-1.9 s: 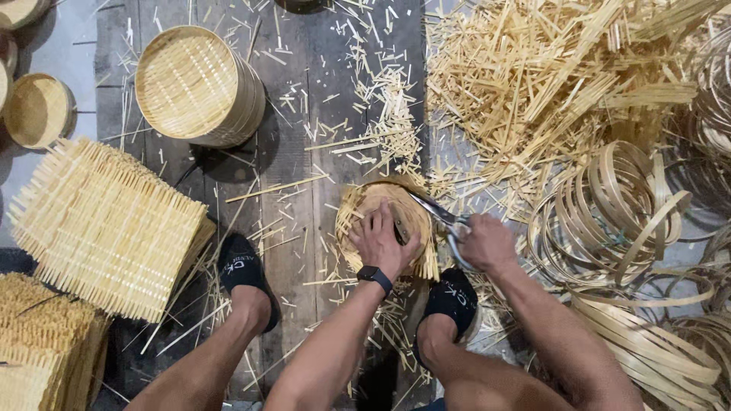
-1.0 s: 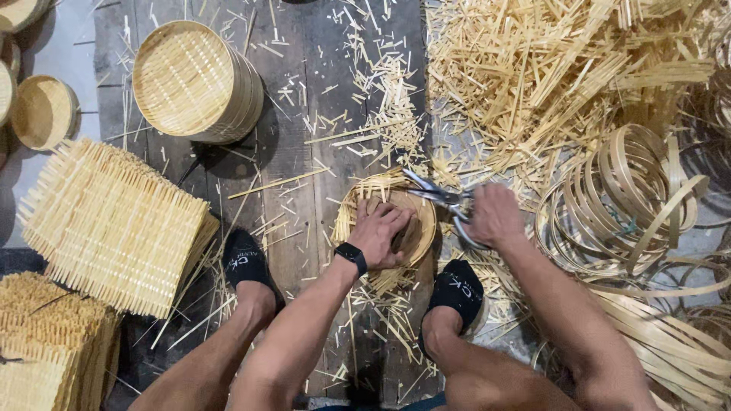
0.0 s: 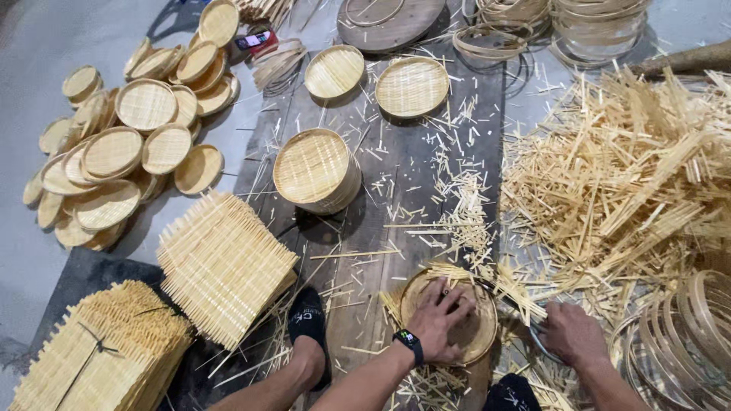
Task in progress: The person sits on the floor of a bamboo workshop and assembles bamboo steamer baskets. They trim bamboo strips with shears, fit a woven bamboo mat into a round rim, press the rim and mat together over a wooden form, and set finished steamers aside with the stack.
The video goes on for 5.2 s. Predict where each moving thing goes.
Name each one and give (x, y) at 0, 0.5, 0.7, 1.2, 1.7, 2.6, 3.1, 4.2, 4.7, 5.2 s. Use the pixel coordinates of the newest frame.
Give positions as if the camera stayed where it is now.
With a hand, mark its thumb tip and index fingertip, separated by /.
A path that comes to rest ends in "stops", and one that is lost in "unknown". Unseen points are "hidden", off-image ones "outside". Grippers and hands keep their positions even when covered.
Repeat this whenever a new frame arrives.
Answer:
large metal shears: (520, 311) (512, 303) (506, 303) (518, 309) (507, 311) (501, 308) (552, 306) (556, 301) stops
round wooden form with block handle: (451, 317) (447, 313) (447, 313) (444, 315) (441, 317) (445, 329) (443, 340) (456, 338) (453, 318) (472, 313)
round woven bamboo steamer tray: (448, 314) (444, 312) (445, 313) (443, 314) (442, 317) (448, 327) (446, 332) (457, 338) (454, 319) (461, 299)
left hand: (459, 350)/(473, 301) (476, 313)/(440, 285) (476, 319)/(449, 286) (463, 343)/(464, 304) (472, 344)/(442, 289) (433, 367)/(473, 321) (443, 282)/(431, 279) (421, 312)/(412, 307) (431, 344)/(437, 343) (431, 314)/(431, 303)
right hand: (529, 325)/(546, 311) (519, 324)/(542, 301) (515, 323)/(539, 314) (534, 324)/(542, 309) (521, 327)/(538, 309) (515, 329)/(540, 317) (550, 339)/(575, 319) (500, 344)/(498, 352) (488, 351)/(484, 355) (474, 331)/(496, 310)

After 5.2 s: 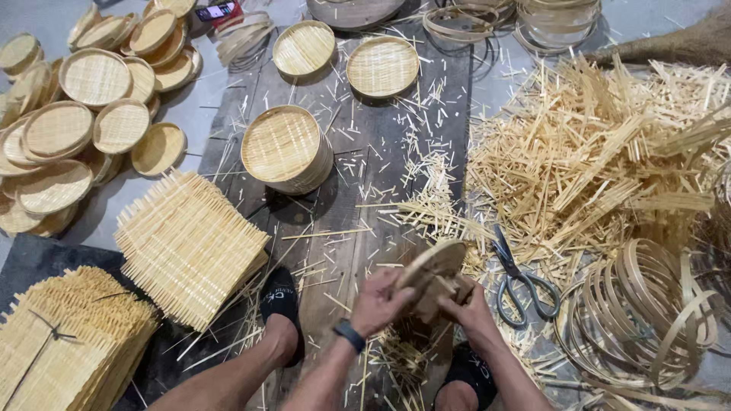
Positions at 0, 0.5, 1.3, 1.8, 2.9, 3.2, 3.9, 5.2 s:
round wooden form with block handle: (439, 285) (445, 283) (482, 302) (452, 342) (455, 335) (440, 303) (409, 265) hidden
round woven bamboo steamer tray: (428, 271) (435, 265) (390, 272) (381, 265) (278, 136) (277, 147) stops
square woven bamboo mat: (192, 249) (192, 249) (192, 249) (192, 249) (192, 249) (192, 249) (181, 227) (404, 276)
left hand: (400, 286)/(401, 277) (417, 265)/(419, 255) (359, 237)/(359, 249) (409, 312)/(413, 290) (297, 175)/(302, 164) (393, 255)/(393, 260) (220, 250)/(216, 243) (362, 270)/(351, 259)
right hand: (440, 301)/(461, 282) (434, 297)/(460, 282) (495, 322)/(486, 299) (471, 358)/(463, 328) (474, 322)/(458, 299) (472, 303)/(458, 289) (466, 310)/(457, 313) (445, 287)/(449, 280)

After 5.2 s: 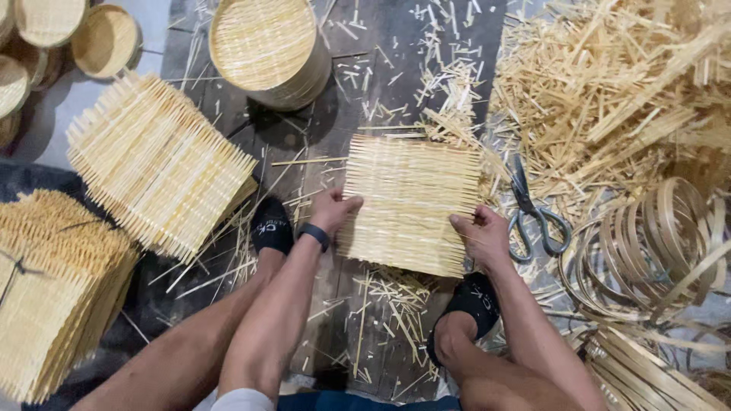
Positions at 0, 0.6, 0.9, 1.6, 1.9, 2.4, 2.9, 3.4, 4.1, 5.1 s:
square woven bamboo mat: (409, 205) (387, 215) (412, 215) (412, 215) (412, 215) (412, 215) (412, 215) (412, 215) (412, 215) (426, 220)
thin bamboo rim hoop: (691, 277) (706, 282) (703, 334) (483, 406) (476, 364) (440, 240) (417, 201) (409, 206) (405, 219) (418, 226)
left hand: (363, 198)/(350, 185) (343, 209)/(320, 188) (385, 181)/(374, 160) (435, 232)/(443, 271) (419, 200)/(417, 251) (378, 155)/(379, 178) (358, 177)/(356, 176) (360, 197)/(354, 190) (360, 203)/(356, 197) (416, 170)/(417, 167)
right hand: (453, 219)/(457, 211) (668, 295)/(692, 307) (670, 301)/(669, 300) (453, 285)/(464, 282) (422, 257)/(435, 253) (533, 188)/(514, 213) (479, 199)/(483, 194) (461, 207)/(465, 200) (455, 209)/(461, 205) (373, 272)/(385, 228)

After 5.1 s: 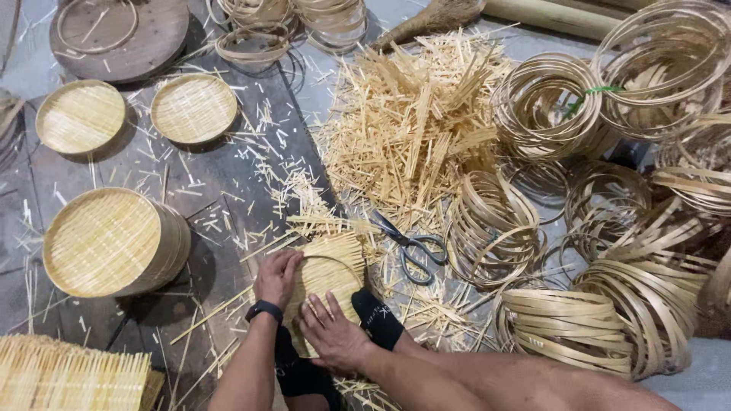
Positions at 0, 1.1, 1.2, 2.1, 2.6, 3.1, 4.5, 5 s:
square woven bamboo mat: (323, 291) (317, 294) (318, 294) (320, 294) (318, 288) (323, 300) (312, 301) (316, 295)
left hand: (298, 257)/(298, 255) (303, 257)/(298, 249) (304, 256)/(299, 249) (298, 253)/(299, 250) (299, 248)/(299, 249) (297, 253)/(301, 254) (261, 290)/(259, 295) (306, 260)/(291, 251)
right hand: (313, 364)/(300, 319) (315, 375)/(329, 357) (317, 373)/(341, 373) (328, 356)/(341, 342) (314, 357)/(304, 318) (318, 273)/(307, 256) (258, 276)/(285, 266) (414, 263)/(413, 250)

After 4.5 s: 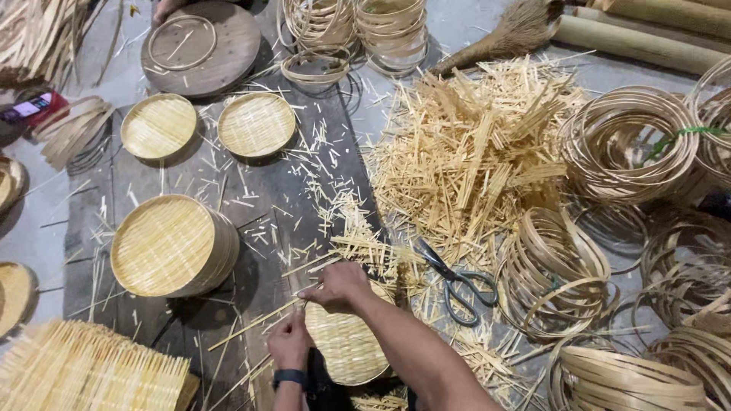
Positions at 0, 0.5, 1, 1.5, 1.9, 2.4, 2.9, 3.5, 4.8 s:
large metal shears: (450, 276) (450, 276) (446, 272) (469, 323) (448, 321) (421, 290) (432, 296) (411, 286) (413, 284)
round wooden form with block handle: hidden hidden (341, 347) (329, 327) (352, 322) (362, 320) (362, 323) stops
square woven bamboo mat: (348, 331) (353, 320) (347, 345) (334, 328) (355, 321) (361, 320) stops
thin bamboo rim hoop: (348, 336) (353, 323) (344, 348) (330, 328) (352, 322) (361, 320) (361, 323) stops
left hand: (298, 309)/(295, 313) (347, 288)/(333, 276) outside/(337, 389) (357, 333)/(316, 297) (378, 339)/(345, 289) (392, 338)/(357, 292) (391, 341)/(363, 293) (391, 301)/(348, 294) (392, 342)/(376, 299)
right hand: (298, 298)/(325, 290) (462, 307)/(462, 292) (454, 306)/(468, 280) (457, 345)/(475, 340) (449, 343)/(460, 321) (438, 297)/(444, 284) (443, 300)/(451, 292) (427, 300)/(445, 284) (436, 293)/(439, 277)

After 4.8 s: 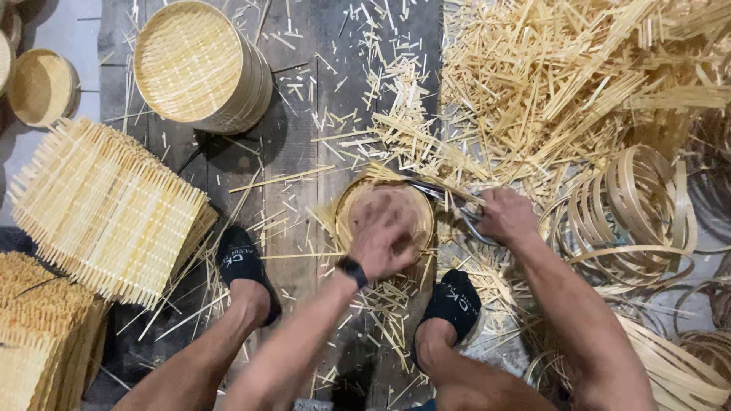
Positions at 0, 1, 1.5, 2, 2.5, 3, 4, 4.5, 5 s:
large metal shears: (455, 196) (446, 201) (452, 212) (461, 210) (442, 197) (438, 196) (489, 204) (491, 212) (491, 212)
round wooden form with block handle: (386, 223) (393, 233) (391, 228) (390, 228) (394, 225) (392, 229) (396, 239) stops
square woven bamboo mat: (384, 221) (391, 229) (391, 225) (389, 227) (393, 225) (391, 229) (401, 233) (401, 243) (398, 243)
thin bamboo rim hoop: (385, 223) (392, 232) (390, 228) (389, 227) (393, 225) (391, 229) (401, 233) (401, 243) (398, 243)
left hand: (411, 247)/(409, 200) (398, 260)/(406, 207) (421, 239)/(393, 193) (407, 259)/(414, 208) (410, 253)/(391, 193) (397, 259)/(407, 201) (397, 177)/(388, 180) (404, 190)/(395, 189) (381, 188)/(372, 178)
right hand: (475, 214)/(486, 198) (456, 215)/(474, 203) (466, 220)/(478, 220) (469, 220)/(478, 202) (464, 217)/(485, 200) (465, 213)/(476, 198) (497, 206)/(492, 220) (437, 224)/(443, 217) (432, 239)/(437, 237)

